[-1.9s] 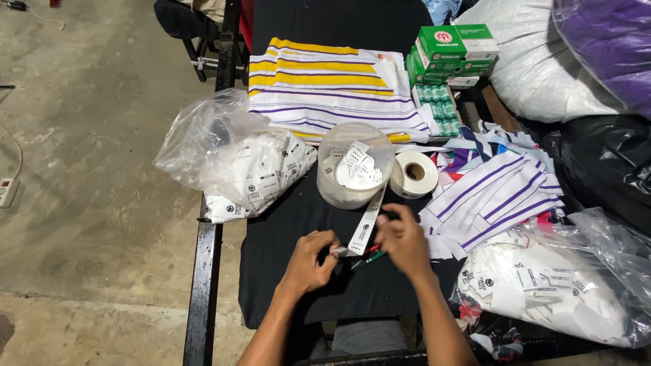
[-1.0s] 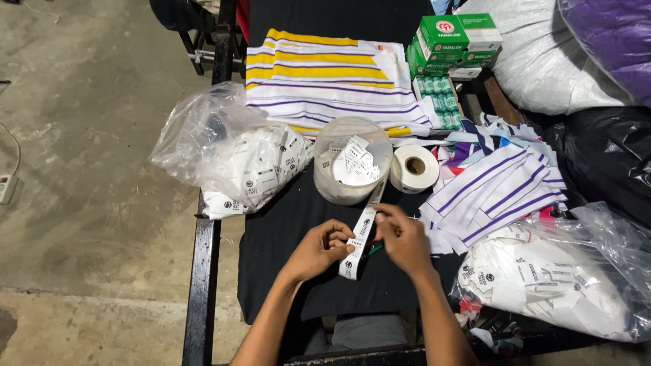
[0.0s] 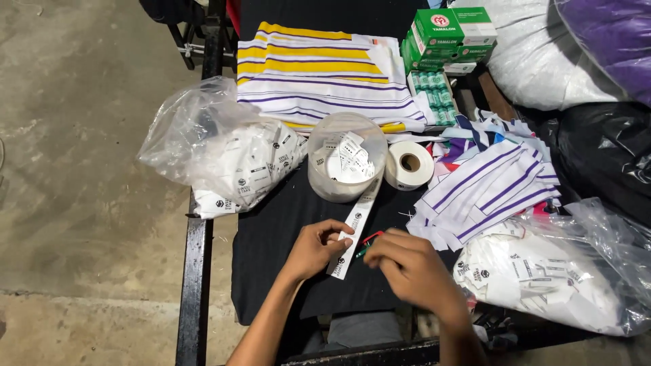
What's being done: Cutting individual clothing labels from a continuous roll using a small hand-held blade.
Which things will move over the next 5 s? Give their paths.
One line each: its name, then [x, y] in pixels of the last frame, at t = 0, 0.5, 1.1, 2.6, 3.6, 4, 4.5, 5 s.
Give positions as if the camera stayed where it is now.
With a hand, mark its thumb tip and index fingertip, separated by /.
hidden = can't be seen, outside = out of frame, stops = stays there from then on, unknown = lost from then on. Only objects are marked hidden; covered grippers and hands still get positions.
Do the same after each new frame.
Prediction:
red and green thread snips: [368, 243] [370, 260] [382, 229] [363, 231] stops
left hand: [351, 240]/[353, 237] [350, 237]/[352, 227] [349, 237]/[351, 223] stops
right hand: [385, 253]/[374, 267] [369, 267]/[362, 255] [380, 216]/[375, 234] [365, 233]/[353, 228] [362, 234]/[350, 228] stops

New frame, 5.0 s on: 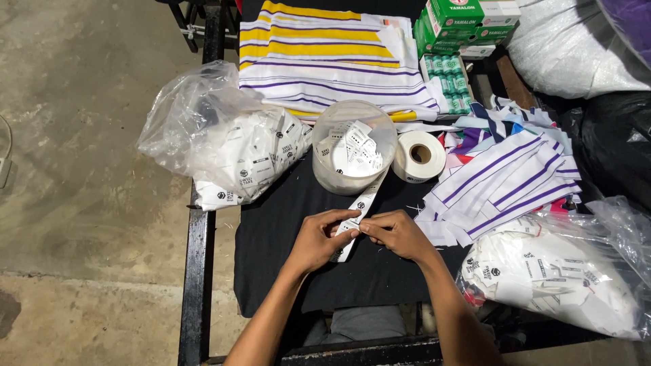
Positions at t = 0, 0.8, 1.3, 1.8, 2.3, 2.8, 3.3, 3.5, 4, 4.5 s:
red and green thread snips: [365, 227] hidden hidden hidden [376, 222] [379, 244] [383, 268] stops
single white clothing label: hidden hidden hidden hidden [343, 246] [330, 229] [327, 222] [333, 218] [343, 233] [340, 175]
left hand: [356, 234]/[359, 213] [355, 236]/[357, 215] [354, 237]/[356, 214] [353, 238]/[355, 215] [352, 241]/[353, 212] [340, 224]/[338, 206] [318, 203]/[321, 196] [316, 203]/[318, 195] [335, 233]/[339, 214] [338, 180]/[344, 172]
right hand: [363, 227]/[351, 219] [361, 226]/[349, 219] [361, 225]/[350, 223] [360, 227]/[349, 225] [384, 225]/[371, 215] [378, 240]/[375, 245] [344, 241]/[339, 228] [351, 230]/[350, 223] [363, 228]/[358, 221] [362, 230]/[357, 230]

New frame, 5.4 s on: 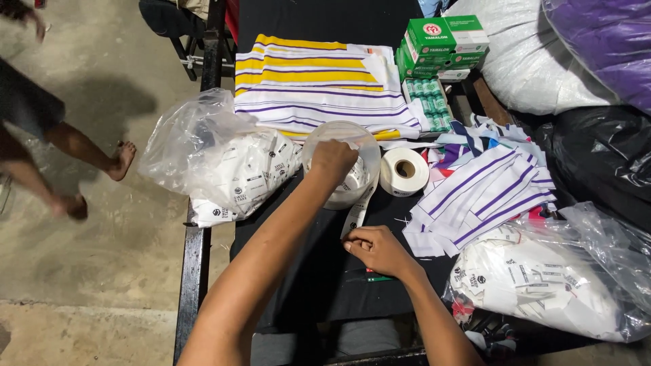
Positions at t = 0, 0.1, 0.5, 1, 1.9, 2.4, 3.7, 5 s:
white printed label ribbon from roll: [358, 213] [357, 214] [361, 215] [356, 219] [352, 229] [331, 239] [326, 235] [327, 234]
red and green thread snips: [374, 274] [374, 274] [374, 274] [374, 274] [374, 274] [374, 274] [380, 242] [364, 242]
left hand: [338, 167]/[347, 163] [339, 165]/[346, 157] [346, 151]/[352, 140] [336, 226]/[342, 219] [345, 248]/[348, 239] [330, 259]/[337, 246] [331, 251]/[336, 225] [330, 250]/[336, 224]
right hand: [348, 244]/[347, 249] [348, 244]/[348, 250] [361, 229]/[362, 235] [359, 226]/[354, 228] [393, 206]/[388, 199] [371, 235]/[370, 239] [377, 248]/[381, 245] [360, 250]/[350, 235]

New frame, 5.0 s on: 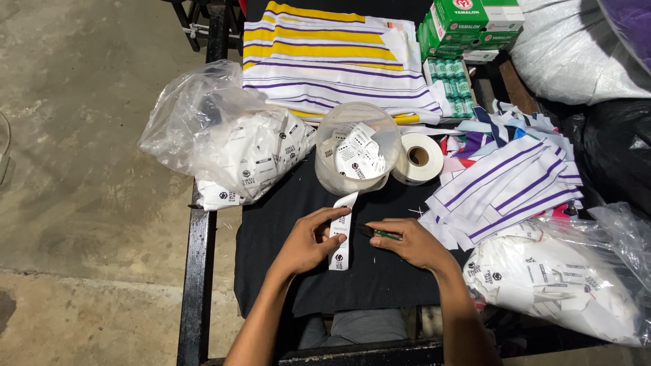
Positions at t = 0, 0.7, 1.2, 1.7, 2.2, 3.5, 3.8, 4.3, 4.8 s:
red and green thread snips: [381, 234] [370, 236] [370, 237] [370, 237] [369, 236] stops

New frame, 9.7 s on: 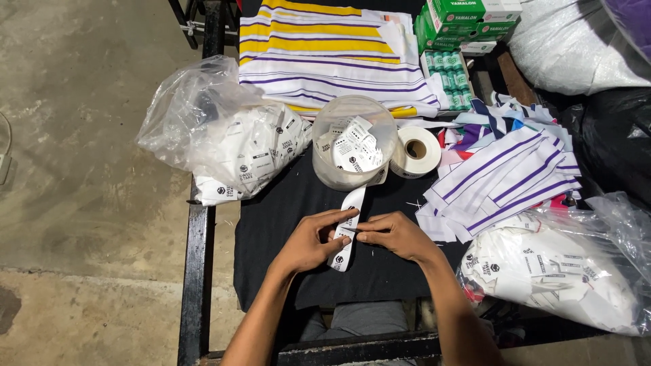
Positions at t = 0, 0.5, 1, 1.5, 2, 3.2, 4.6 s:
white printed label ribbon from roll: [348, 221] [349, 221] [349, 220] [349, 221] [350, 220] [352, 205] [346, 201]
left hand: [346, 243]/[358, 215] [348, 244]/[358, 215] [348, 244]/[358, 216] [348, 244]/[358, 215] [347, 242]/[359, 213] [347, 243]/[358, 213] [362, 135]/[363, 128]

